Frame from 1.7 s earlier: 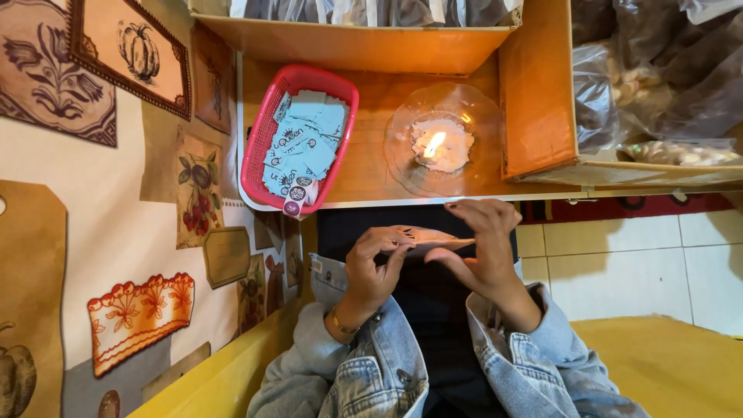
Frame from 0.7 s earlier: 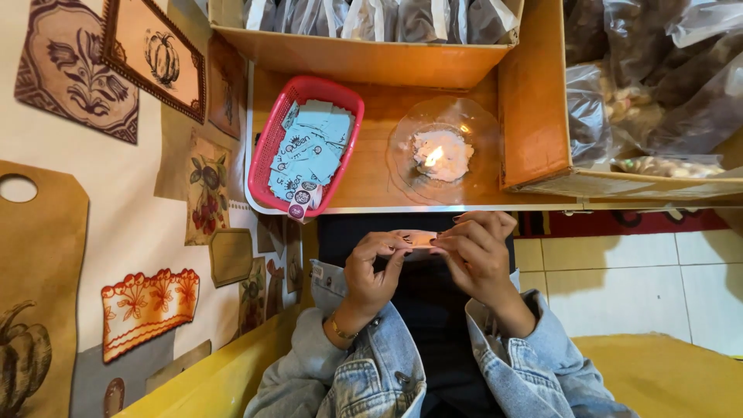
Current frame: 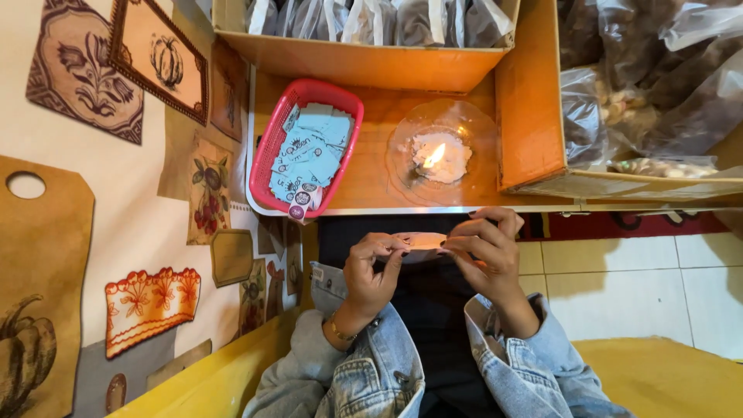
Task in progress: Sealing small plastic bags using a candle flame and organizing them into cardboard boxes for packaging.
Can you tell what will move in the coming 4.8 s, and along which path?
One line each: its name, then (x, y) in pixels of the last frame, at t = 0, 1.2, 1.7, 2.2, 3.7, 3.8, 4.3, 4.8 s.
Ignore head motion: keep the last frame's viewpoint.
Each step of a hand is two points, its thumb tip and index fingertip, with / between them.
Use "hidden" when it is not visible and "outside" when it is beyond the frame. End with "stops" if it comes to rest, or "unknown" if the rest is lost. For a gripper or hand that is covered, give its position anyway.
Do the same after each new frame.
clear plastic bag of dark snacks: (423, 247) (433, 262) (433, 247) (483, 70) outside outside outside outside
left hand: (406, 245)/(390, 253) (434, 276)/(431, 240) (425, 266)/(418, 208) (399, 43)/(400, 24) outside outside outside outside
right hand: (440, 245)/(443, 247) (451, 246)/(457, 251) (444, 267)/(439, 208) (510, 64)/(497, 36) outside outside outside (678, 38)/(676, 9)

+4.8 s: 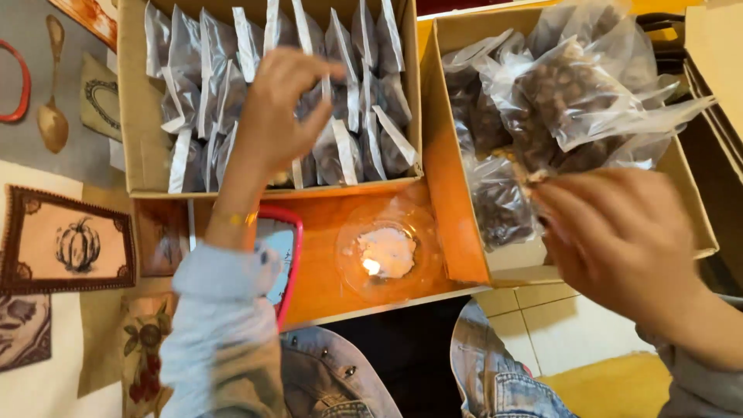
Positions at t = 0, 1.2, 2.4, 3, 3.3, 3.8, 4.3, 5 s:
clear plastic bag of dark snacks: (503, 206) (428, 384) (329, 366) (349, 371) (359, 371) (372, 380) (373, 380) (373, 369)
light blue paper Queen label: hidden hidden hidden (355, 357) (356, 394) outside outside (357, 416)
left hand: (331, 93)/(343, 73) outside/(395, 411) outside/(285, 401) outside/(304, 398) outside/(326, 396) outside/(345, 386) (343, 417)/(353, 385) outside/(353, 384)
right hand: (547, 214)/(538, 192) outside (241, 255)/(231, 257) (362, 350)/(368, 348) (369, 392)/(376, 369) outside outside/(388, 415) (383, 389)/(383, 395)

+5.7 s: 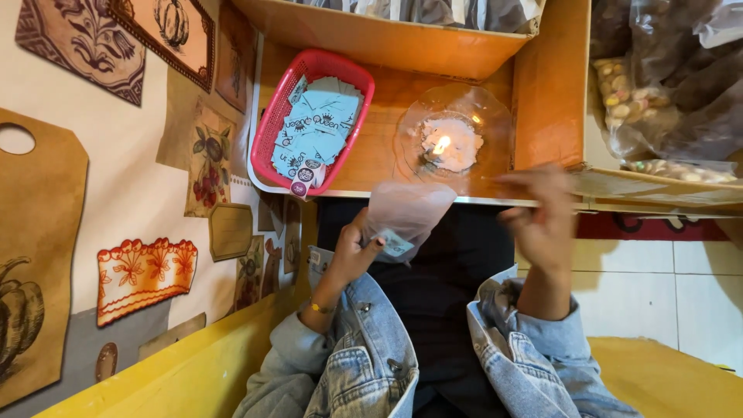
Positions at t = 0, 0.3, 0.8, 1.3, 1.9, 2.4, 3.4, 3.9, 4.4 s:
clear plastic bag of dark snacks: (405, 221) (413, 206) (425, 197) (427, 184) (420, 181) (423, 181) (422, 184) (430, 187) (419, 189)
light blue paper Queen label: (394, 243) (413, 221) (420, 215) (426, 205) (420, 201) (422, 198) (426, 201) (432, 203) (424, 205)
left hand: (387, 238)/(389, 208) (397, 217)/(388, 194) (396, 175)/(391, 181) (393, 159)/(391, 162) (385, 156)/(388, 158) (394, 152)/(392, 155) (387, 159)/(385, 166) (397, 158)/(394, 164) (383, 164)/(382, 171)
right hand: (500, 214)/(499, 180) (442, 196)/(442, 194) (469, 177)/(463, 188) (461, 155)/(459, 160) (457, 154)/(460, 151) (461, 153)/(457, 158) (453, 148)/(453, 155) (467, 155)/(465, 160) (454, 152)/(451, 157)

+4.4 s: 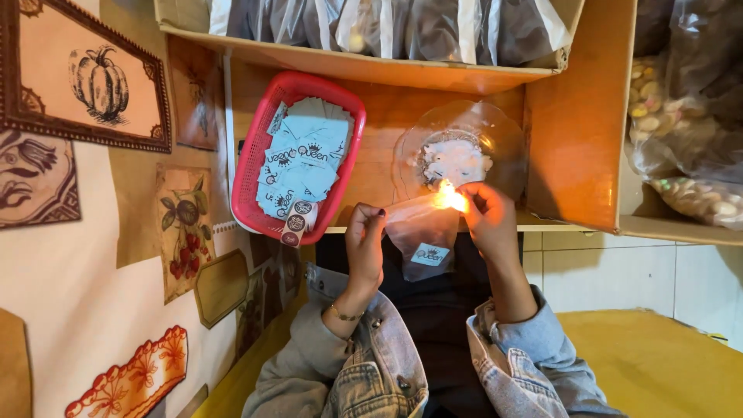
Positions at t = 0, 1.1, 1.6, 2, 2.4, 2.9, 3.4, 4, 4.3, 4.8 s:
clear plastic bag of dark snacks: (424, 237) (434, 243) (433, 242) (425, 248) (434, 278) (421, 289) (436, 276) (426, 240) (424, 233) (444, 231)
light blue paper Queen label: (430, 255) (441, 262) (440, 260) (433, 270) (429, 293) (428, 296) (428, 299) (424, 259) (423, 253) (440, 252)
left hand: (383, 212)/(382, 219) (393, 217)/(390, 223) (390, 214)/(387, 223) (382, 233)/(379, 239) (405, 269)/(402, 271) (406, 298)/(402, 300) (410, 255)/(408, 252) (393, 205)/(383, 195) (392, 201)/(375, 200) (417, 197)/(399, 196)
right hand: (461, 192)/(457, 196) (472, 213)/(466, 219) (466, 208)/(461, 214) (458, 222)/(456, 224) (468, 262)/(476, 250) (488, 278)/(505, 249) (476, 250)/(474, 245) (470, 208)/(484, 195) (470, 201)/(485, 195) (490, 207)/(508, 207)

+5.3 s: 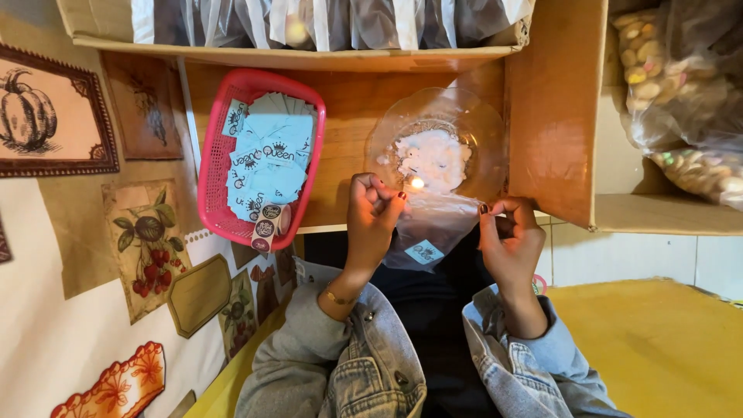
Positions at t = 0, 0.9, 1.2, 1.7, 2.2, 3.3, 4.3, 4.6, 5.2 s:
clear plastic bag of dark snacks: (431, 231) (430, 237) (422, 241) (419, 279) (412, 280) (420, 293) (413, 294) (422, 283) (420, 282)
light blue paper Queen label: (424, 252) (421, 259) (416, 260) (415, 293) (408, 296) hidden hidden hidden hidden
left hand: (401, 194)/(382, 190) (397, 210)/(385, 213) (393, 223)/(390, 221) (386, 268)/(386, 266) (378, 274)/(377, 276) (406, 284)/(404, 289) (378, 292)/(378, 296) (376, 301)/(373, 288) (387, 279)/(397, 276)
right hand: (485, 209)/(494, 216) (482, 224)/(488, 232) (462, 225)/(469, 221) (472, 249)/(464, 253) (458, 256)/(449, 249) (476, 259)/(472, 263) (438, 286)/(439, 283) (451, 277)/(448, 276) (452, 273)/(447, 263)

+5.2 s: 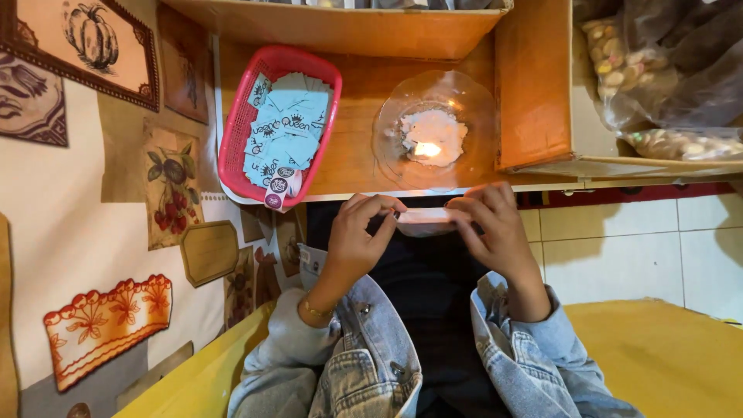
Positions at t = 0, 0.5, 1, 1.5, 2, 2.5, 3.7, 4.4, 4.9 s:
clear plastic bag of dark snacks: (425, 221) (428, 219) (425, 218) (433, 219) (436, 221) (432, 219) (421, 223) (428, 204) (426, 199)
left hand: (395, 216)/(404, 212) (410, 220)/(412, 212) (416, 218)/(414, 192) (428, 211)/(429, 211) (429, 218)/(424, 222) (421, 217)/(422, 217) (384, 226)/(381, 225) (415, 193)/(411, 192) (410, 185)/(409, 184)
right hand: (454, 214)/(450, 204) (449, 223)/(450, 212) (455, 205)/(458, 206) (446, 206)/(444, 198) (465, 200)/(459, 206) (448, 210)/(451, 195) (451, 213)/(447, 221) (448, 180)/(445, 181) (453, 173)/(446, 176)

